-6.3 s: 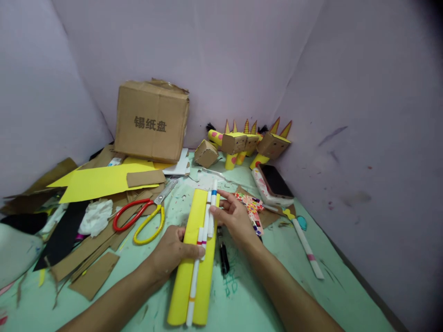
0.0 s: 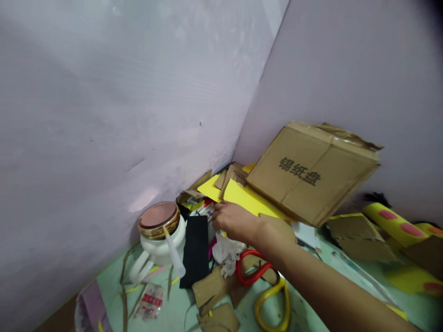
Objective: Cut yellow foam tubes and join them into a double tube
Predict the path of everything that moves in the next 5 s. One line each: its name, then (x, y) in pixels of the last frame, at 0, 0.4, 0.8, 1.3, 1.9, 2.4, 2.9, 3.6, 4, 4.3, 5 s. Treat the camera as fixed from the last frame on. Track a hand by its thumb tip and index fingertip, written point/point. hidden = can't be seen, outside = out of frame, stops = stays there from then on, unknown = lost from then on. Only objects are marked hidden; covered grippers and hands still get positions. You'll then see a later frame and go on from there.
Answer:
right hand: (223, 225)/(219, 232) (372, 254)/(335, 242) unknown

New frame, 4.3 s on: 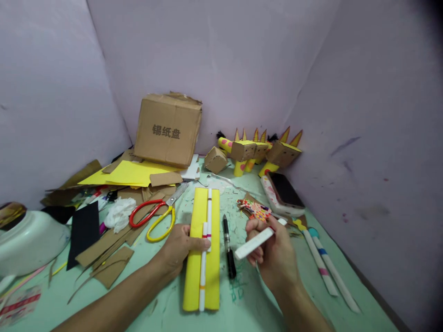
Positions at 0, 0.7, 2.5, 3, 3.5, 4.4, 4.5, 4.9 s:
yellow foam double tube with white markers on top: (204, 247) (204, 248) (215, 232) (217, 230) (216, 242) (210, 250) stops
white marker with red band: (260, 239) (255, 227) (241, 197) (243, 200) (243, 201) (234, 203) (233, 204) (233, 222)
right hand: (266, 212)/(249, 229) (250, 226)/(243, 226) (217, 197)/(216, 195) (221, 195)/(220, 197) (221, 196)/(220, 198) (222, 195)/(217, 202) (217, 204)/(216, 207) (215, 233)/(214, 227)

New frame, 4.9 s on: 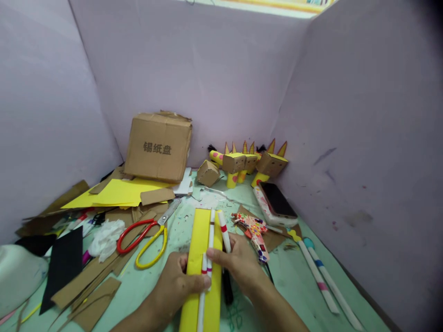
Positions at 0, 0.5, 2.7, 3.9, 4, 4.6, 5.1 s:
yellow foam double tube with white markers on top: (204, 273) (202, 277) (198, 262) (199, 275) stops
white marker with red band: (226, 240) (225, 239) hidden (87, 253) stops
black pen: (227, 281) (227, 281) (227, 281) (267, 246) (263, 251) (259, 267) (259, 268)
left hand: (213, 282)/(211, 277) (211, 282)/(211, 274) (213, 271)/(207, 277) (211, 275)/(209, 267) stops
right hand: (207, 254)/(207, 247) (204, 253)/(207, 247) (253, 201)/(250, 205) (256, 243)/(254, 244) (249, 243)/(241, 241) (237, 257)/(231, 262) (236, 256)/(230, 261)

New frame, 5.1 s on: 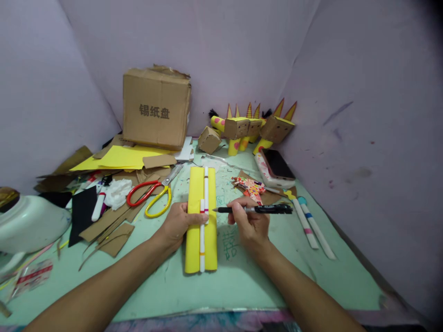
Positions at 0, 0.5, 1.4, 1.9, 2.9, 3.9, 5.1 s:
black pen: (253, 209) (252, 208) (251, 208) (250, 209) (249, 209) (241, 208) (248, 207)
right hand: (233, 204)/(228, 209) (232, 203)/(229, 209) (231, 204)/(227, 210) (231, 205)/(226, 211) (229, 205)/(225, 211) (222, 205)/(220, 210) (229, 203)/(226, 209)

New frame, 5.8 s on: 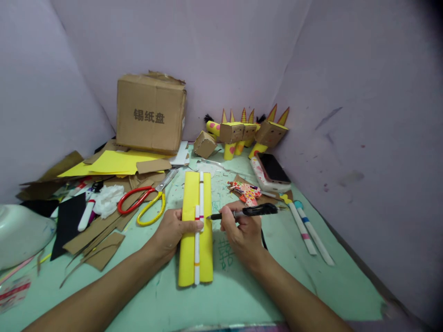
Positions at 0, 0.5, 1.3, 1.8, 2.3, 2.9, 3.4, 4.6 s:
white marker with blue band: (316, 236) (316, 236) (316, 236) (316, 236) (290, 196) (208, 194) (209, 198) (205, 196)
black pen: (242, 213) (246, 215) (214, 233) stops
right hand: (224, 209)/(221, 216) (233, 203)/(229, 191) (234, 214)/(222, 204) (318, 226)/(315, 232) (284, 201)/(285, 203) (209, 192)/(211, 193) (211, 195)/(213, 199) (204, 192)/(210, 194)

